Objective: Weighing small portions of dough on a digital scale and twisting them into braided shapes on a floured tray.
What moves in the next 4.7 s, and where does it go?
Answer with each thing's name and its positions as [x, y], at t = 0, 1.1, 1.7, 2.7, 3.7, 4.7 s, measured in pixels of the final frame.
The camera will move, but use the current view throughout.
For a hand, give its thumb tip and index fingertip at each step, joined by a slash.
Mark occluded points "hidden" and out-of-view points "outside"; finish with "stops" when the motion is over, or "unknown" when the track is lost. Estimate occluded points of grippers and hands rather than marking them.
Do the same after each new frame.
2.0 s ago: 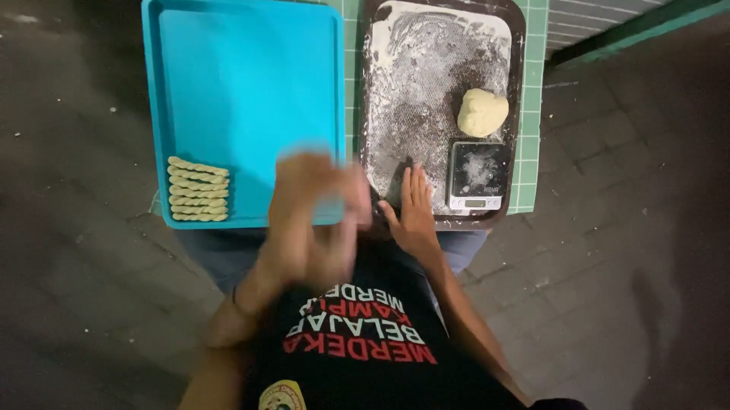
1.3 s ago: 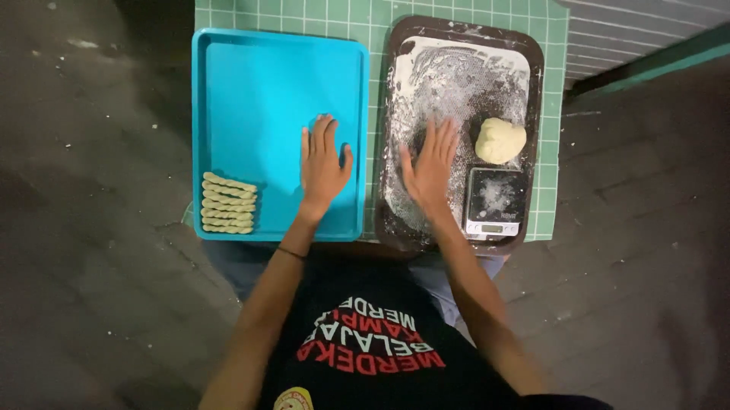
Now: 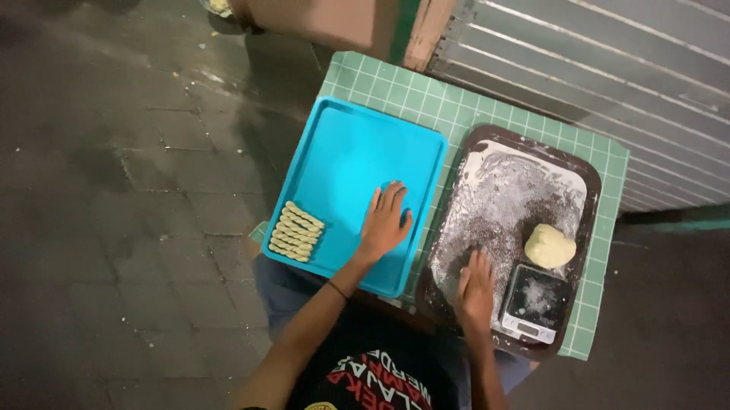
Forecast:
right hand: [464, 270]/[475, 248] [459, 227]/[488, 208] [431, 301]/[457, 279] [457, 278]/[478, 265] [458, 260]/[484, 249] [440, 261]/[472, 242]

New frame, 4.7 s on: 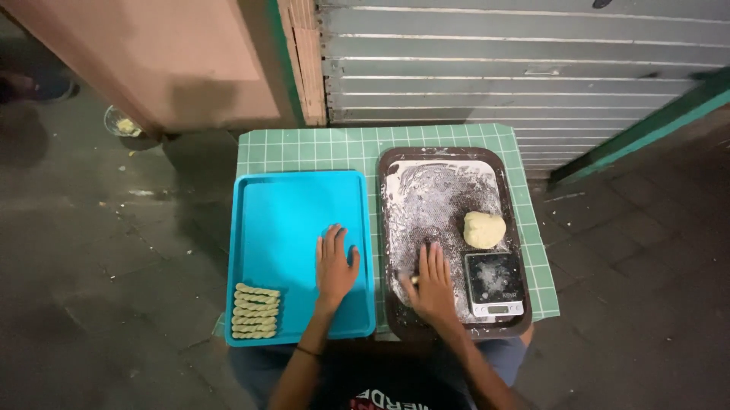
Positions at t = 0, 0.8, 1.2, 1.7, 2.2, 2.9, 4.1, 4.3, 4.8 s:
thin rope of dough: [429, 279] [433, 281] [427, 247] [429, 282] [428, 247] [423, 242] [423, 273] [425, 276] [422, 255]
right hand: [401, 275]/[422, 247] [421, 284]/[429, 262] [419, 208]/[430, 190] [414, 269]/[434, 253] [408, 213]/[425, 196] [406, 202]/[421, 185] [406, 261]/[420, 240] [406, 270]/[428, 248] [401, 230]/[418, 207]

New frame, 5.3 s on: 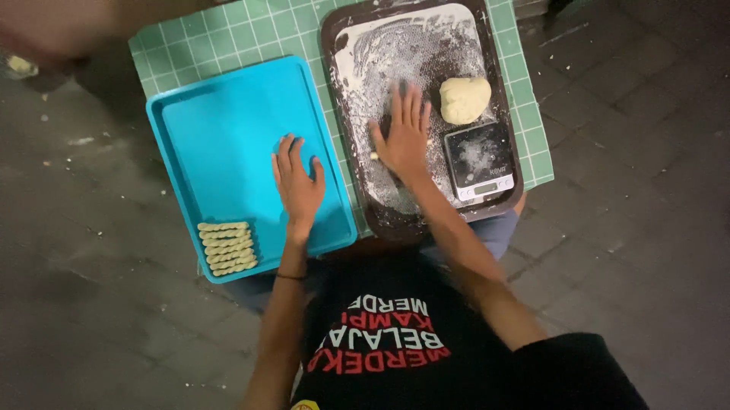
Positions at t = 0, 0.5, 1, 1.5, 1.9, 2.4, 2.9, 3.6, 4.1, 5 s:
thin rope of dough: [401, 149] [406, 178] [398, 135] [411, 185] [397, 141] [406, 172] [407, 168] [409, 164] [408, 161] [405, 147]
right hand: [369, 117]/[395, 82] [385, 176]/[399, 145] [370, 86]/[389, 55] [381, 201]/[394, 168] [369, 103]/[382, 75] [382, 169]/[406, 137] [378, 161]/[409, 124] [383, 153]/[414, 121] [371, 134]/[390, 104] [358, 107]/[376, 77]

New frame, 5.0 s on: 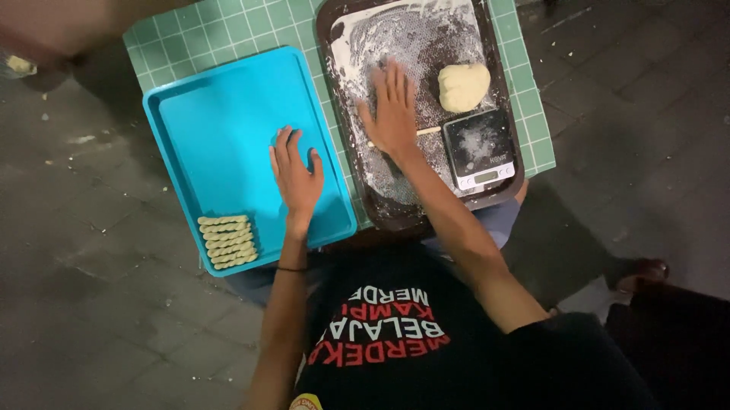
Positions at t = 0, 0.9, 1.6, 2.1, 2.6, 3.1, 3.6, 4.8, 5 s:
thin rope of dough: [405, 137] [408, 151] [405, 154] [407, 174] [403, 159] [408, 178] [410, 180] [407, 180] [403, 167]
left hand: [311, 150]/[301, 133] [313, 151]/[300, 135] [310, 149]/[299, 133] [310, 150]/[298, 133] [308, 151]/[297, 134] [309, 149]/[298, 132] [315, 151]/[304, 132] [421, 223]/[396, 185] [423, 220]/[394, 179]
right hand: [356, 96]/[375, 64] [373, 118]/[386, 85] [361, 124]/[387, 89] [364, 174]/[385, 133] [361, 133]/[373, 103] [381, 152]/[382, 126] [380, 157]/[390, 121] [395, 201]/[403, 159] [394, 207]/[396, 167]

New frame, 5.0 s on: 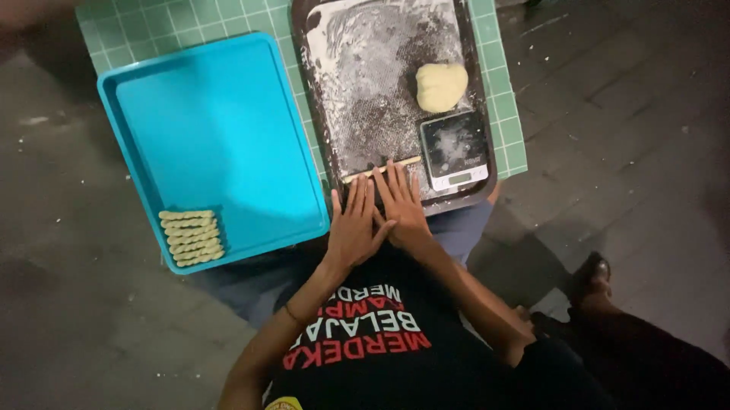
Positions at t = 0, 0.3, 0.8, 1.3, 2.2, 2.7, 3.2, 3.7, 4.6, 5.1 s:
thin rope of dough: [381, 170] [383, 172] [384, 173] [387, 173] [363, 194] [340, 195] [322, 192] [315, 194] [308, 198] [309, 198]
left hand: [398, 223]/[372, 181] [395, 215]/[370, 177] [390, 213]/[368, 178] [387, 215]/[367, 181] [354, 197]/[352, 180] [320, 192]/[341, 189] [306, 194]/[321, 173] [304, 194]/[314, 173] [297, 202]/[299, 181] [300, 203]/[305, 188]
right hand: [370, 208]/[374, 169] [372, 198]/[378, 164] [375, 198]/[386, 162] [381, 198]/[394, 162] [374, 197]/[371, 183] [346, 204]/[340, 188] [326, 221]/[333, 192] [324, 219]/[328, 203] [306, 209]/[308, 197] [315, 211]/[317, 202]

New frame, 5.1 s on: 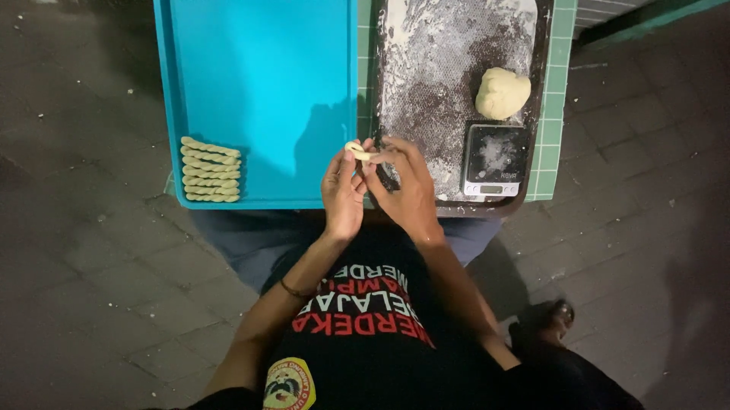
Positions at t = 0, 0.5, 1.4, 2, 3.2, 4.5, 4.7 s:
thin rope of dough: [362, 153] [362, 159] [362, 160] [353, 173] [352, 160] [340, 158] [332, 155]
left hand: [348, 154]/[354, 141] [358, 160]/[353, 145] [348, 157]/[344, 147] [340, 160]/[338, 155] [327, 143]/[328, 141] [316, 152]/[314, 147] [309, 151]/[306, 146]
right hand: [367, 167]/[374, 159] [361, 168]/[371, 165] [364, 163]/[364, 152] [353, 184]/[359, 161] [367, 168]/[363, 156] [377, 151]/[373, 144] [366, 157]/[364, 149]

